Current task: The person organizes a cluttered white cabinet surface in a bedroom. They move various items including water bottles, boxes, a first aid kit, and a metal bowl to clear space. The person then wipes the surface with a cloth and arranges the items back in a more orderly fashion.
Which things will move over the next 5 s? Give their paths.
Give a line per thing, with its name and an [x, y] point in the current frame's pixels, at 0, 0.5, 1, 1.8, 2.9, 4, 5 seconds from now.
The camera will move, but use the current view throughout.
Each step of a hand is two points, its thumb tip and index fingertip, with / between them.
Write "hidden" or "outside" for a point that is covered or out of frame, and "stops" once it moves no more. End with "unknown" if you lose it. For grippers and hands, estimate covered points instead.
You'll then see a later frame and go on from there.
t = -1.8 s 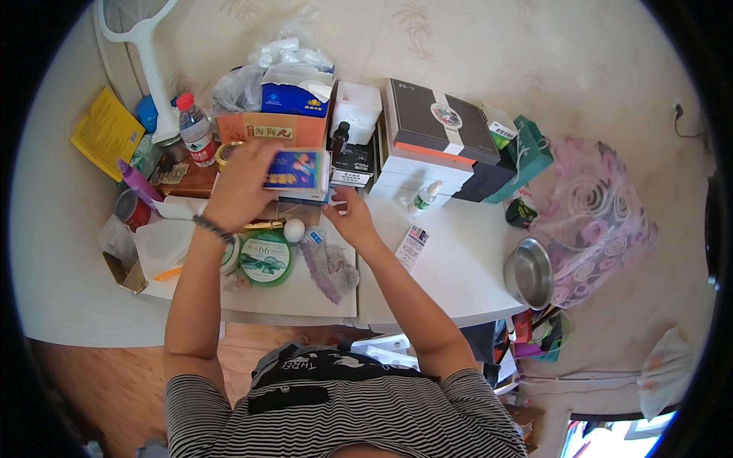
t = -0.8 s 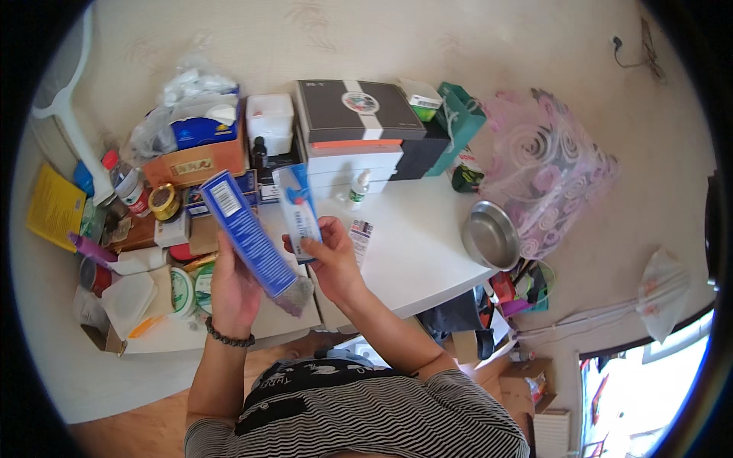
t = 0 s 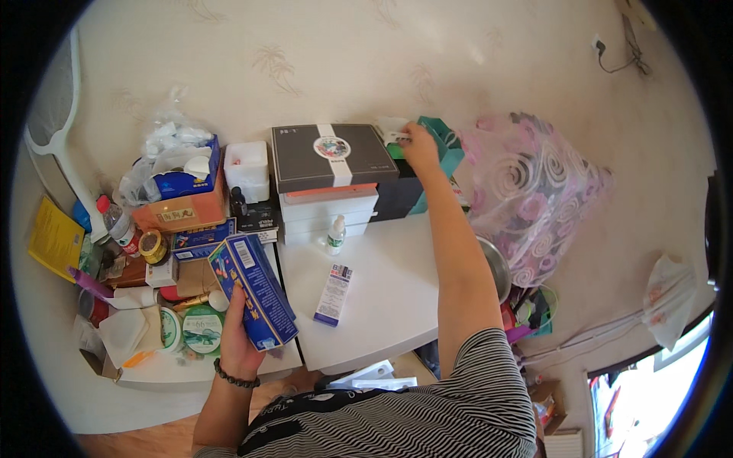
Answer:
dark blue carton: [251, 293] [271, 281] [287, 263] [386, 274] [401, 282] [415, 149] [411, 153]
dark blue carton: [200, 239] [200, 239] [200, 239] [217, 247] [376, 294] [397, 151] [397, 154]
slim light blue and white box: [278, 281] [298, 276] [317, 270] [374, 276] [400, 268] stops
green and white medicine box: [395, 136] [285, 123] stops
brown paper parcel tied with twine: [196, 276] [196, 276] [196, 276] [196, 276] [196, 276] [196, 276] [212, 265]
left hand: [234, 287]/[254, 274] [253, 278]/[271, 268] [282, 266]/[294, 258] [211, 270]/[209, 235] [359, 319]/[377, 289] [307, 337]/[308, 307] [197, 262]/[197, 258]
right hand: [402, 139]/[404, 129] [291, 132]/[296, 122] [308, 295]/[309, 249] [390, 302]/[407, 266] [381, 326]/[411, 293] [395, 177]/[423, 165] [344, 247]/[355, 223]

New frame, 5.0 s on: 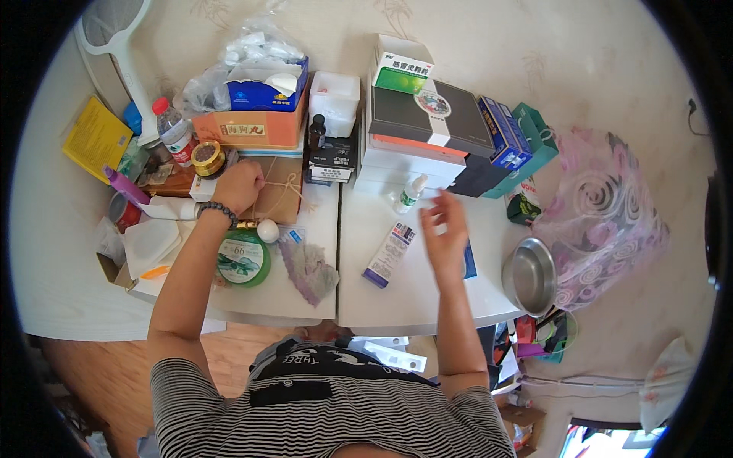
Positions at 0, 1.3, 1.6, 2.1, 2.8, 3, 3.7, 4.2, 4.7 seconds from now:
slim light blue and white box: [470, 259] [470, 259] [470, 259] [470, 259] [463, 244] [446, 259] [478, 223] [527, 118] [491, 97]
brown paper parcel tied with twine: [273, 189] [513, 162] [468, 109] [445, 106] [456, 107] stops
left hand: [257, 182]/[258, 178] [315, 269]/[322, 248] [316, 268]/[322, 247] [316, 269]/[324, 248] [316, 268]/[324, 248] [315, 270]/[321, 250] [380, 273]/[387, 245] [368, 287]/[386, 269] [370, 289]/[387, 270]
right hand: [423, 210]/[441, 189] [540, 175]/[532, 165] [495, 119]/[496, 115] [468, 121]/[475, 106] [463, 238]/[479, 227] [436, 265]/[447, 256] [473, 231]/[504, 209] [532, 113]/[549, 115] [496, 112]/[500, 90]

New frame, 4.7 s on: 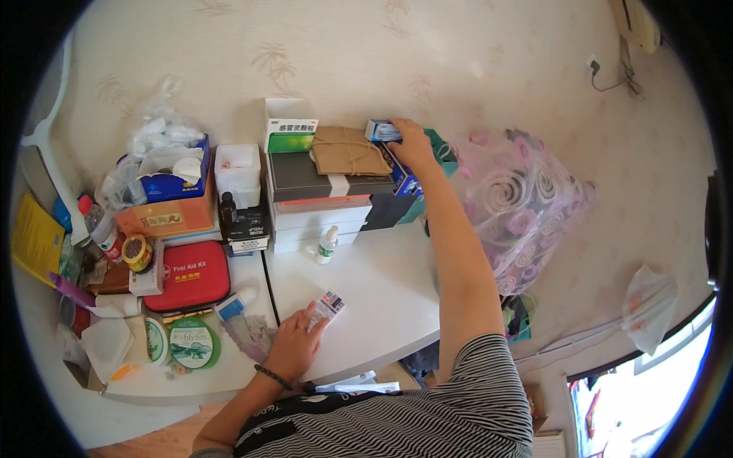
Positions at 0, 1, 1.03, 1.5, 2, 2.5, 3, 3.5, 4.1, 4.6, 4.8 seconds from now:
slim light blue and white box: [385, 131] [390, 142] [391, 140] [418, 144] [408, 142] [411, 143] [408, 150] stops
white and purple carton: [325, 310] [327, 311] [328, 310] [328, 309] [330, 310] [331, 308] [328, 310] [313, 324] stops
clear plastic bag of dark items: [121, 183] [121, 183] [121, 183] [121, 183] [121, 183] [121, 183] [121, 183] [121, 183] [121, 183] [137, 177] [132, 170]
left hand: [317, 341]/[327, 320] [318, 340]/[327, 320] [318, 340]/[327, 319] [319, 339]/[327, 319] [325, 339]/[332, 318] [325, 338]/[331, 319] [323, 339]/[329, 318] [268, 342]/[267, 318] [172, 322]/[168, 301] [131, 175]/[129, 163] [119, 151]/[122, 149]
right hand: [392, 143]/[393, 121] [392, 143]/[402, 140] [394, 142]/[403, 138] [420, 134]/[426, 132] [404, 161]/[418, 135] [414, 152]/[421, 138] [412, 163]/[419, 149] [270, 268]/[266, 244] [207, 210]/[215, 168] [199, 184]/[190, 165] [204, 184]/[194, 170]

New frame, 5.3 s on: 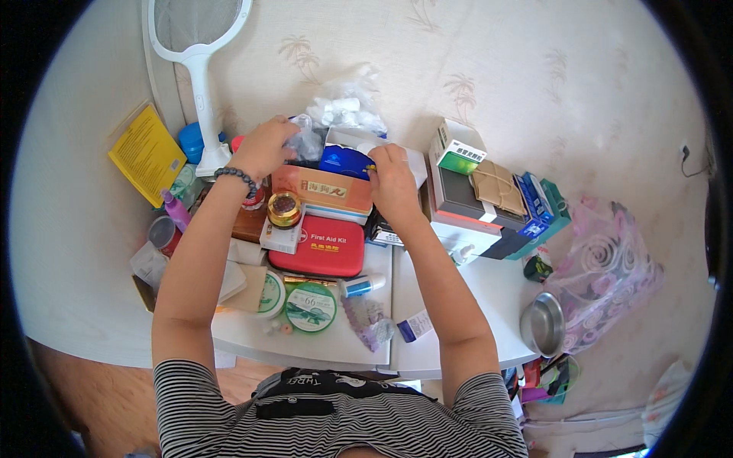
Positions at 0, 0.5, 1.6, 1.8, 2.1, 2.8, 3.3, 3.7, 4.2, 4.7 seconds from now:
dark jar with gold lid: [284, 210] [284, 210] [319, 226] [345, 246] [378, 265] [344, 241] [334, 227] stops
round green aloe gel tub: [310, 307] [310, 307] [310, 307] [310, 307] [310, 307] [310, 307] [310, 307] [317, 296] [490, 289] [481, 275]
left hand: [291, 145]/[295, 128] [305, 124]/[300, 112] [315, 228]/[313, 201] [343, 240]/[346, 220] [375, 269]/[380, 244] [286, 261]/[285, 270] [259, 302]/[259, 282] [273, 324]/[274, 305] [324, 332]/[336, 319] [375, 345]/[388, 334]
right hand: [376, 172]/[373, 158] [374, 171]/[373, 158] [362, 265]/[368, 240] [353, 278]/[369, 235] [366, 283]/[380, 246] [334, 259]/[351, 227] [315, 331]/[321, 277] [311, 325]/[333, 279] [470, 299]/[499, 287] [467, 283]/[495, 269]

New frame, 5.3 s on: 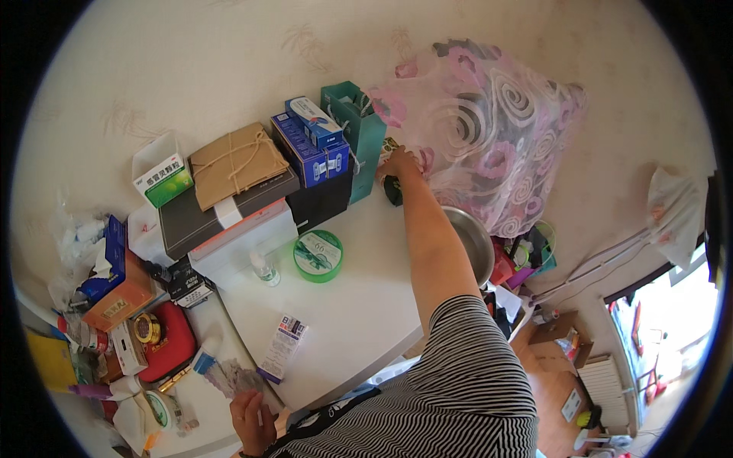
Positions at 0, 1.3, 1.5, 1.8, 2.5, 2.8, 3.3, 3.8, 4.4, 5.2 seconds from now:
round green aloe gel tub: [317, 255] [317, 255] [317, 255] [317, 255] [317, 255] [317, 255] [317, 255] [317, 255] [306, 276] [288, 278]
small white spray bottle: [265, 269] [265, 269] [265, 269] [265, 269] [265, 269] [283, 256] [378, 200] [355, 198] [346, 205] [346, 205]
left hand: [261, 408]/[259, 397] [268, 400]/[265, 388] [270, 401]/[267, 389] [260, 397]/[256, 387] [234, 429]/[228, 423] [227, 440]/[220, 434] [240, 430]/[237, 424] [253, 421]/[250, 413] [250, 416]/[246, 408] [249, 415]/[245, 407]
right hand: [374, 178]/[402, 153] [386, 174]/[393, 153] [392, 173]/[392, 153] [401, 186]/[403, 163] [283, 296]/[293, 267] [282, 266]/[296, 250] [363, 215]/[374, 202] [354, 221]/[369, 204] [312, 295]/[311, 247] [298, 240]/[296, 246]

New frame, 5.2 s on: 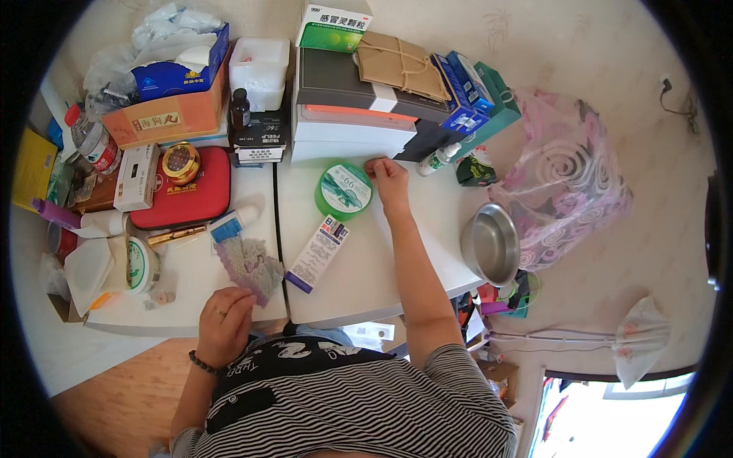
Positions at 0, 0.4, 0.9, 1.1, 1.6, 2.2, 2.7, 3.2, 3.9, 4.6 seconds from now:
white and purple carton: [317, 253] [317, 253] [317, 253] [317, 253] [317, 253] [317, 253] [317, 253] [317, 253] [317, 253] [307, 271]
round green aloe gel tub: [344, 191] [344, 191] [335, 208] [333, 205] [333, 205] [333, 205] [333, 205] [333, 205] [343, 194] [432, 199]
left hand: [246, 310]/[251, 299] [248, 312]/[253, 301] [267, 313]/[273, 299] [270, 311]/[274, 295] [269, 308]/[275, 293] unknown
right hand: [373, 163]/[367, 167] [365, 169]/[361, 160] [341, 216]/[355, 185] [352, 203]/[354, 178] [362, 191]/[351, 167] [365, 190]/[359, 166] [355, 187]/[351, 165] [363, 188]/[367, 182] [333, 220]/[366, 170] [320, 292]/[301, 260]

